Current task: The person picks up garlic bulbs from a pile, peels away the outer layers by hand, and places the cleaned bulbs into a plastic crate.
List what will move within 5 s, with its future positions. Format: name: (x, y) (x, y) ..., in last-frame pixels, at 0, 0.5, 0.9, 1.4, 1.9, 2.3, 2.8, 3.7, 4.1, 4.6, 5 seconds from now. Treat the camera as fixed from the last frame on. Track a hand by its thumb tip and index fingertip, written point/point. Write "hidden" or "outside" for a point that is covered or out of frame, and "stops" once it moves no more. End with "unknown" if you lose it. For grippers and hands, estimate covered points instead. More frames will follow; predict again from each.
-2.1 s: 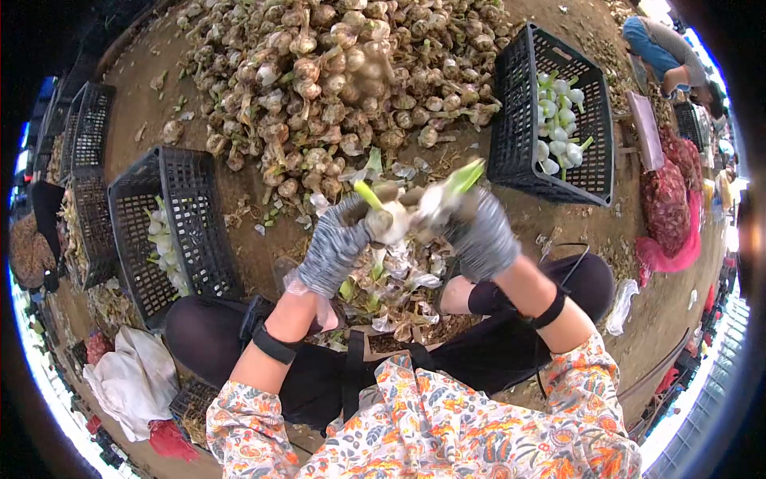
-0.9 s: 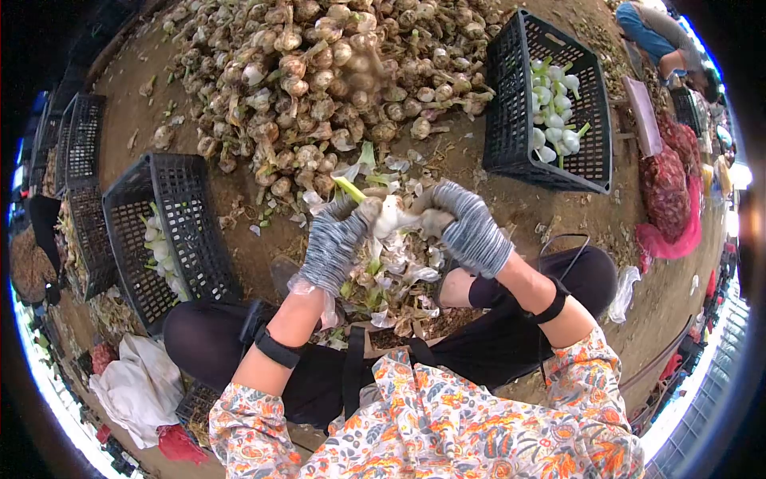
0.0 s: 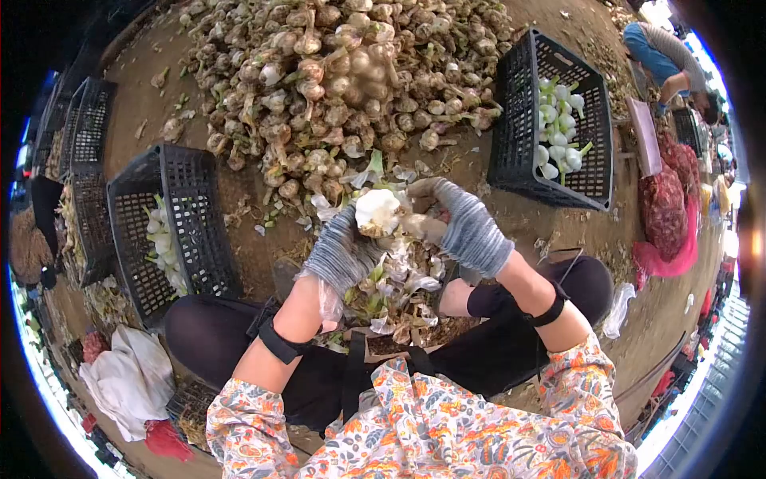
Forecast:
garlic bulb with green stem: (377, 212) (380, 219) (386, 233) (385, 237) (387, 236) (374, 227) (358, 225) hidden hidden hidden hidden
garlic bulb with green stem: (429, 140) (429, 140) (429, 140) (429, 140) (429, 140) (429, 140) (429, 140) (429, 140) (388, 165) (380, 237) (376, 227)
left hand: (353, 198)/(377, 198) (359, 191)/(378, 199) (373, 202)/(374, 206) (375, 210)/(374, 214) (372, 213)/(372, 223) (358, 205)/(371, 213) (348, 216)/(359, 224) (147, 234)/(158, 223) (325, 212)/(317, 194) (399, 267)/(373, 204) (366, 245)/(375, 200)
right hand: (418, 217)/(417, 204) (425, 215)/(427, 207) (393, 246)/(408, 222) (397, 237)/(405, 230) (415, 232)/(416, 216) (411, 233)/(404, 212) (431, 257)/(433, 238) (448, 135)/(443, 142) (399, 147)/(408, 159) (396, 216)/(397, 206) (415, 223)/(412, 201)

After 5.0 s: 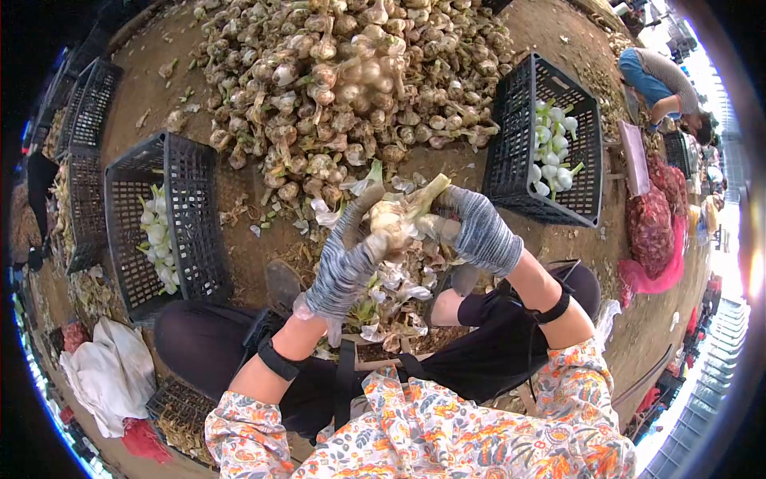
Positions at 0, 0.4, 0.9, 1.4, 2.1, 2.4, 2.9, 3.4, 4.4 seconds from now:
garlic bulb with green stem: (390, 223) (376, 242) (394, 228) (394, 227) (396, 217) (389, 217) (568, 146) hidden hidden
garlic bulb with green stem: hidden hidden hidden hidden hidden hidden hidden (386, 148) (415, 223)
left hand: (383, 237)/(388, 199) (358, 198)/(384, 228) (388, 231)/(392, 216) (368, 219)/(376, 208) (369, 212)/(371, 203) (362, 210)/(370, 204) (392, 239)/(394, 225) (366, 219)/(373, 214) (429, 253)/(404, 200)
right hand: (425, 222)/(422, 203) (417, 258)/(406, 245) (428, 226)/(419, 214) (409, 261)/(404, 254) (414, 225)/(421, 197) (435, 230)/(432, 212) (566, 157)/(542, 142) (390, 159)/(383, 154) (442, 215)/(440, 196)

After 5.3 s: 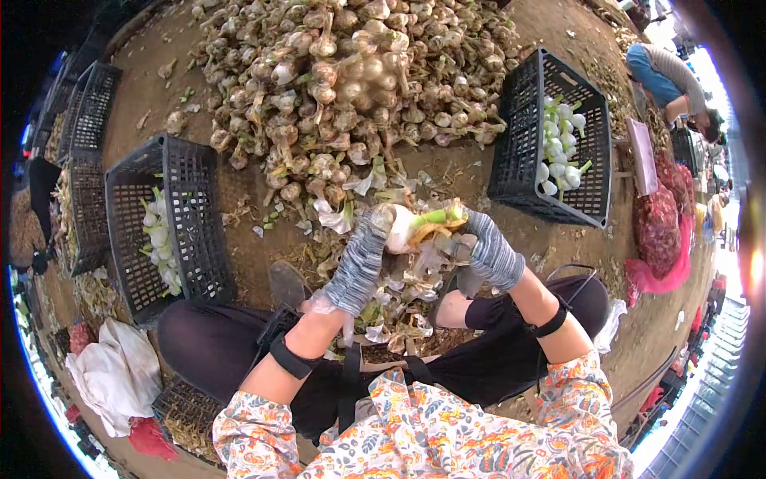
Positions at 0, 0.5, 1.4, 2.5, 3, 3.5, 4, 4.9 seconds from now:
garlic bulb with green stem: (397, 228) (387, 230) (395, 232) (413, 240) (377, 208) (398, 209) (399, 224) hidden
left hand: (375, 201)/(403, 209) (366, 215)/(387, 222) (412, 238)/(384, 200) (402, 238)/(400, 218) (351, 210)/(361, 204) (370, 219)/(384, 216) (379, 223)/(376, 220) (399, 268)/(390, 244)
right hand: (443, 242)/(430, 218) (427, 241)/(425, 211) (424, 241)/(420, 235) (467, 192)/(450, 201) (472, 237)/(458, 218) (433, 213)/(432, 212) (424, 228)/(428, 198) (453, 141)/(455, 139)

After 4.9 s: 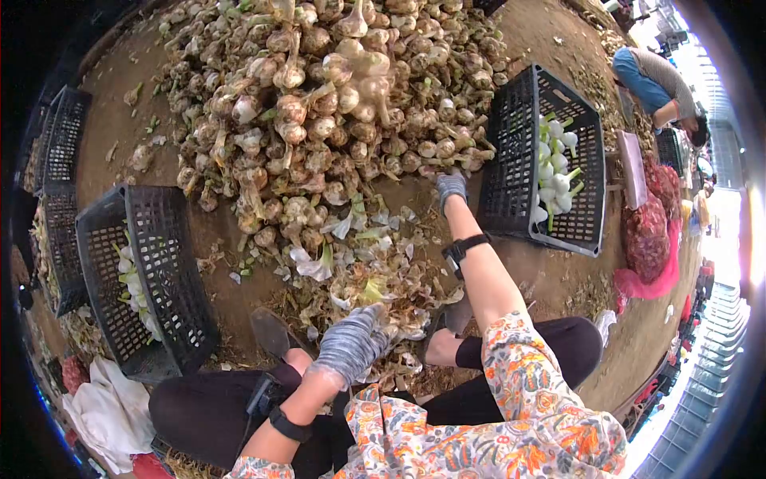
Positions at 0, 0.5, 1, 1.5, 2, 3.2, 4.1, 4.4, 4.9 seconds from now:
garlic bulb with thick green stem: (431, 174) (395, 242) (391, 316) (386, 317) (386, 309) (386, 316) (394, 333) (331, 303) (382, 317)
left hand: (386, 335)/(374, 307) (384, 297)/(352, 251) (383, 349)/(397, 297) (362, 306)/(383, 288) (363, 301)/(386, 295) (386, 322)/(371, 299) (373, 331)/(381, 314) (337, 308)/(353, 281) (360, 302)/(382, 293)
right hand: (439, 172)/(440, 168) (412, 226)/(410, 228) (427, 311)/(419, 291) (414, 321)/(408, 291) (412, 317)/(405, 297) (426, 324)/(418, 307) (419, 300)/(412, 305) (403, 333)/(399, 335) (423, 314)/(415, 301)

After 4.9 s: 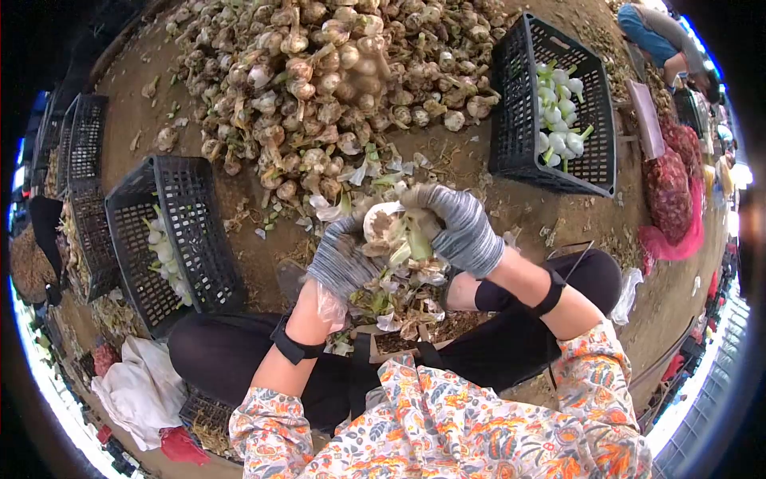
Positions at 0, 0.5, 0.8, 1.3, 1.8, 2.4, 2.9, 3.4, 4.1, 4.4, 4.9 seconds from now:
garlic bulb with thick green stem: (383, 224) (366, 201) (372, 224) (381, 233) (355, 230) (270, 218) hidden hidden hidden hidden hidden
garlic bulb with green stem: (454, 121) (454, 121) (454, 121) (454, 121) (454, 121) (454, 121) (454, 121) (355, 205) (383, 252) (376, 240) (366, 228)
left hand: (363, 214)/(384, 205) (342, 190)/(348, 202) (363, 195)/(353, 206) (371, 212)/(358, 214) (331, 193)/(351, 206) (248, 209)/(264, 214) (201, 199)/(215, 191) (382, 218)/(366, 187) (418, 272)/(383, 194) (370, 252)/(386, 198) (358, 227)/(366, 189)
right hand: (419, 216)/(411, 203) (438, 221)/(427, 202) (416, 219)/(417, 205) (402, 233)/(407, 208) (421, 234)/(416, 214) (413, 230)/(417, 219) (457, 114)/(470, 117) (379, 218)/(384, 190) (417, 222)/(402, 207) (423, 228)/(412, 210) (404, 227)/(399, 201)

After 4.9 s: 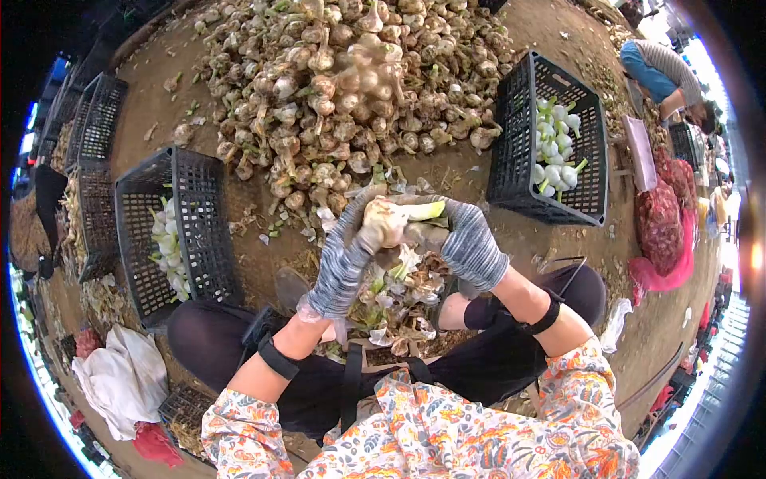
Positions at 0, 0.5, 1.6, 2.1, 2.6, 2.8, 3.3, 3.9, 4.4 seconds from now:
garlic bulb with green stem: (384, 223) (386, 229) (401, 237) (361, 203) (382, 225) (419, 226) hidden hidden hidden
unpeeled brown garlic bulb: (481, 138) (481, 138) (481, 138) (481, 138) (481, 138) (481, 138) (481, 138) (454, 154) (379, 216)
left hand: (375, 224)/(380, 197) (365, 212)/(376, 207) (379, 238)/(388, 215) (339, 208)/(349, 205) (365, 223)/(367, 224) (400, 240)/(398, 224) (389, 251)/(389, 232) (381, 227)/(377, 217) (381, 267)/(337, 199)
right hand: (413, 231)/(409, 209) (417, 238)/(414, 227) (422, 234)/(416, 227) (417, 270)/(415, 244) (422, 219)/(418, 201) (411, 214)/(404, 213) (475, 136)/(460, 143) (433, 168)/(428, 177) (388, 204)/(386, 199)

